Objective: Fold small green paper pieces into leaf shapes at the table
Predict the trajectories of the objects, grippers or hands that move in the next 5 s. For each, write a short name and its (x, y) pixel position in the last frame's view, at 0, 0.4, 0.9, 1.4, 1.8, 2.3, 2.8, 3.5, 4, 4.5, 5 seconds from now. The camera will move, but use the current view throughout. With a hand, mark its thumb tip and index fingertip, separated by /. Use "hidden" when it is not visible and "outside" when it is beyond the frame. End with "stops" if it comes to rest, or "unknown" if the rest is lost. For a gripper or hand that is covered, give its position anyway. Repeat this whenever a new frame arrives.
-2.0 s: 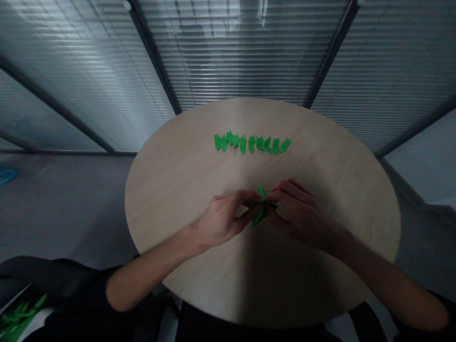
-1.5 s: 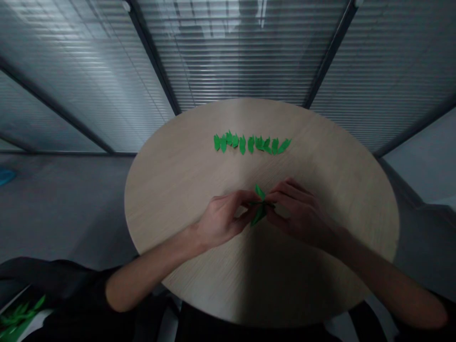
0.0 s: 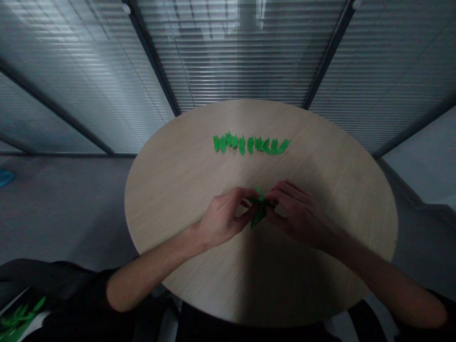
green folded paper piece: (260, 206) (260, 201) (259, 197) (260, 193) (259, 199) (260, 202) stops
left hand: (255, 208)/(258, 199) (255, 208)/(259, 198) (252, 204)/(254, 190) (249, 204)/(257, 193) (254, 205)/(259, 197) (255, 206)/(257, 205) stops
right hand: (266, 205)/(266, 208) (267, 202)/(264, 204) (271, 198)/(267, 198) (273, 198)/(267, 196) (273, 201)/(265, 199) (268, 205)/(262, 204) (268, 206)/(263, 205) stops

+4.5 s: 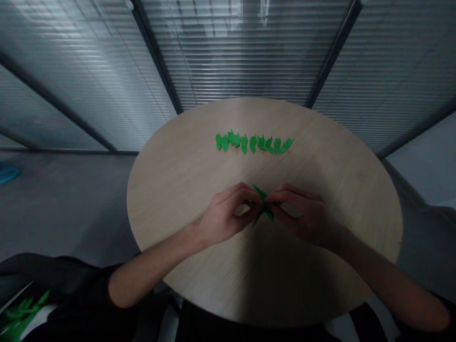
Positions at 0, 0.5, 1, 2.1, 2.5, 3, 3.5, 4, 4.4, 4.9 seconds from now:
green folded paper piece: (263, 203) (264, 203) (263, 204) (267, 204) (265, 206) (264, 204) (259, 197) (259, 193) (259, 191) (262, 190)
left hand: (260, 208)/(261, 207) (261, 208)/(262, 207) (259, 208)/(261, 208) (259, 205)/(260, 200) (258, 204)/(258, 199) (256, 201)/(257, 198) (254, 195)/(256, 194) (256, 185)/(251, 187) (253, 194)/(254, 182) (257, 200)/(261, 194)
right hand: (271, 205)/(265, 207) (271, 205)/(265, 207) (269, 206)/(266, 208) (272, 203)/(273, 206) (270, 204)/(271, 206) (270, 200)/(269, 203) (265, 195)/(263, 198) (269, 193)/(260, 182) (266, 186)/(265, 188) (266, 188)/(267, 182)

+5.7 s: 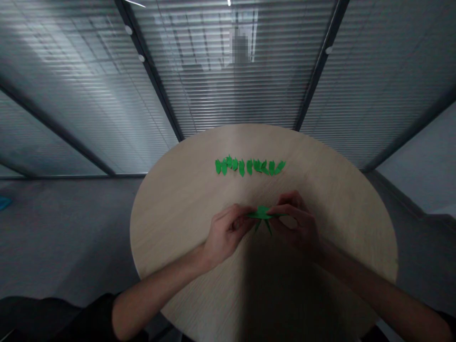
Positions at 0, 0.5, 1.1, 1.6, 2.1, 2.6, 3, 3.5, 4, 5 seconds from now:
green folded paper piece: (262, 216) (263, 215) (265, 214) (267, 217) (269, 216) (272, 216) (273, 216) (273, 216) (274, 218) (278, 218)
left hand: (256, 220)/(255, 213) (256, 225)/(257, 223) (258, 226)/(254, 222) (264, 225)/(256, 220) (265, 222)/(266, 217) (266, 222)/(268, 216) (265, 222)/(269, 217) (264, 221)/(269, 218) (266, 225)/(270, 218) (268, 222)/(266, 221)
right hand: (270, 217)/(268, 215) (269, 221)/(265, 220) (271, 219)/(270, 220) (269, 217)/(272, 221) (270, 217)/(273, 220) (272, 218)/(275, 220) (272, 217)/(276, 221) (271, 217)/(276, 221) (272, 217)/(276, 221) (270, 218)/(275, 217)

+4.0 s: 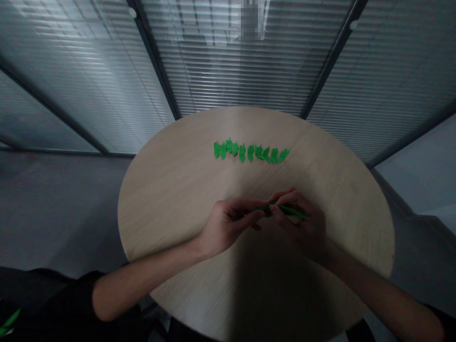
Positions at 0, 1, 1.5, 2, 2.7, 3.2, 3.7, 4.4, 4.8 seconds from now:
green folded paper piece: (274, 207) (279, 208) (276, 204) (273, 206) (271, 206) (271, 207) (265, 203) stops
left hand: (265, 215)/(269, 207) (267, 212)/(265, 210) (264, 210)/(261, 208) (260, 212)/(261, 207) (258, 211)/(256, 205) (257, 213)/(254, 205) (252, 206)/(246, 202) (257, 212)/(254, 207) (254, 211)/(254, 206)
right hand: (272, 207)/(276, 211) (270, 208)/(275, 207) (266, 203)/(272, 205) (268, 209)/(273, 208) (267, 210)/(270, 209) (266, 209)/(271, 211) (278, 214)/(271, 198) (272, 207)/(274, 212) (269, 212)/(268, 204)

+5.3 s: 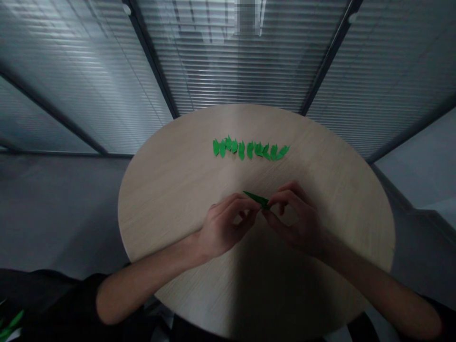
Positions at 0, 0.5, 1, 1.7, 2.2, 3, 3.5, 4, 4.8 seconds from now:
left hand: (253, 214)/(259, 212) (254, 215)/(259, 211) (255, 211)/(257, 203) (254, 212)/(256, 200) (256, 212)/(255, 199) (255, 205)/(256, 204) (254, 204)/(255, 209) (258, 210)/(258, 206) (248, 202)/(245, 202)

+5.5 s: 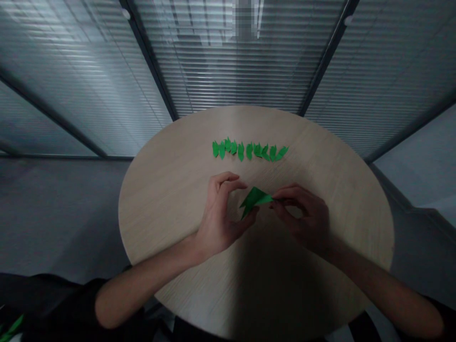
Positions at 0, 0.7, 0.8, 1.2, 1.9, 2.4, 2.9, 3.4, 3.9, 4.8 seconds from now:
green folded paper piece: (255, 199) (254, 217) (253, 218) (246, 217) (243, 212) (242, 211) (241, 208) (240, 212) stops
left hand: (252, 206)/(247, 189) (254, 220)/(267, 211) (255, 221)/(266, 215) (262, 218)/(258, 214) (258, 212)/(250, 208) (257, 211)/(250, 207) (259, 207)/(251, 208) (258, 209)/(251, 209) stops
right hand: (273, 203)/(272, 203) (272, 208)/(269, 211) (272, 209)/(268, 213) (268, 213)/(270, 215) (267, 212)/(269, 211) (263, 213)/(265, 213) (264, 210)/(266, 210) (268, 211)/(271, 212) (266, 209)/(267, 213) (265, 208)/(267, 214)

